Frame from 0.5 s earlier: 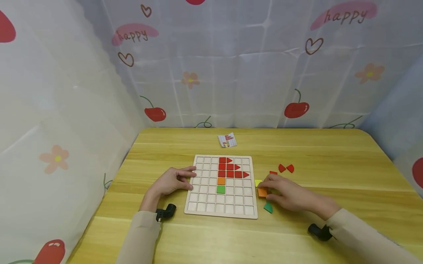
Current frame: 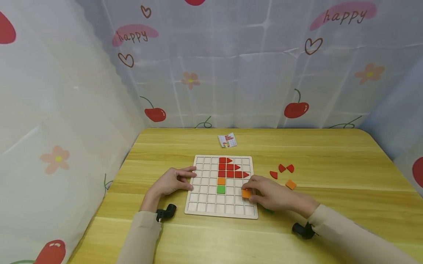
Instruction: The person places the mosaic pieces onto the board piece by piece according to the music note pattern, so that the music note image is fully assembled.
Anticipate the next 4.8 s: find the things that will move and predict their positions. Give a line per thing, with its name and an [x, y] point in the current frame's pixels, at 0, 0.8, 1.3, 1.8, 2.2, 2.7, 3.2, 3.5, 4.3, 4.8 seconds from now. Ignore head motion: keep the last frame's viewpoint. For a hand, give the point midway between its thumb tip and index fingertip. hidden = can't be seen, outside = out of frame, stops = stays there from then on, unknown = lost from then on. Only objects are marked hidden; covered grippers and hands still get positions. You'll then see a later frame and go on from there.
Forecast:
orange square tile: [247, 194] [225, 198] [221, 199] stops
right hand: [247, 195] [227, 198] [224, 201] [232, 198] [247, 191] [268, 179] [274, 177] [274, 177] [270, 180] [269, 180]

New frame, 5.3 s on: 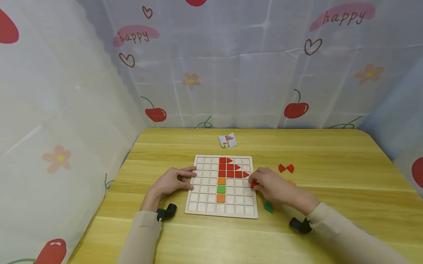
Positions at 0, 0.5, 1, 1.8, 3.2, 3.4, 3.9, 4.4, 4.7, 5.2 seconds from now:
red quarter-circle tile: [254, 184] [239, 198] [222, 207] stops
right hand: [255, 187] [239, 200] [223, 209] [219, 210] [224, 205] [231, 202] [252, 193] [271, 191] [277, 192] [274, 191]

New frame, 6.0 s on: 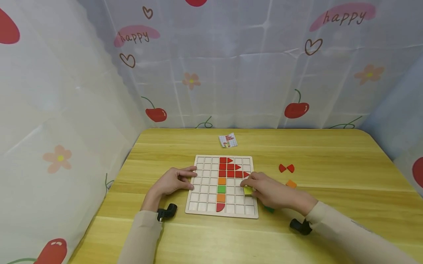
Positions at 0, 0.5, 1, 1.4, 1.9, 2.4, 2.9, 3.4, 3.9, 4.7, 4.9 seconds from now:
yellow square tile: [249, 191] [228, 195] [212, 202] [210, 204] stops
right hand: [249, 190] [229, 195] [213, 202] [211, 204] [211, 206] [211, 206] [215, 209] [236, 199] [256, 185] [261, 183] [262, 181]

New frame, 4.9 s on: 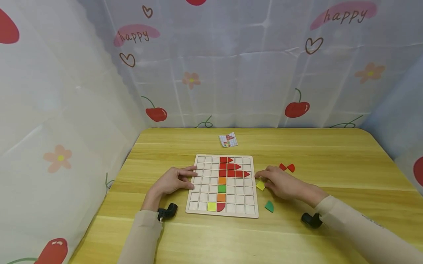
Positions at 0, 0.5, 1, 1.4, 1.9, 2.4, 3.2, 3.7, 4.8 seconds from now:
yellow square tile: [260, 186] [262, 185] [262, 183] [261, 181] [245, 181] [221, 190] [212, 196] stops
right hand: [262, 181] [262, 187] [263, 184] [262, 182] [245, 182] [222, 190] [213, 196] [213, 195] [267, 178]

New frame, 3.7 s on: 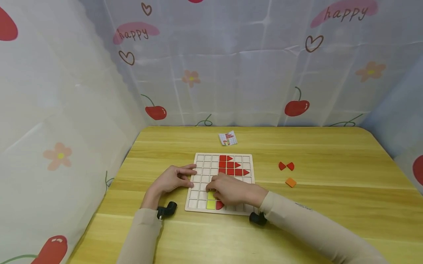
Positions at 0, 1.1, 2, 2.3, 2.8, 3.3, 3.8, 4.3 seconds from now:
orange square tile: [291, 183] hidden [291, 182] [289, 182] [277, 178] [265, 179] stops
right hand: [212, 194] [266, 177] [289, 184] [289, 182] [277, 180] [266, 181] [264, 179] [262, 178]

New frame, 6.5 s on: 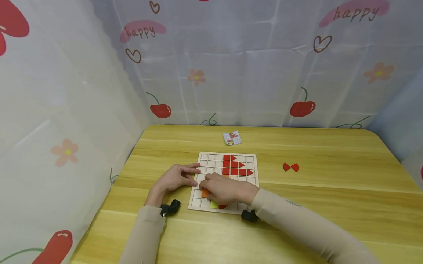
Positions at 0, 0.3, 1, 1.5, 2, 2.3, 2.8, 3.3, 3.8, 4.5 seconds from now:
right hand: [206, 194] [207, 194] [215, 190] [238, 187] [257, 183] [273, 177] [292, 172] [295, 170] [298, 168] [299, 169]

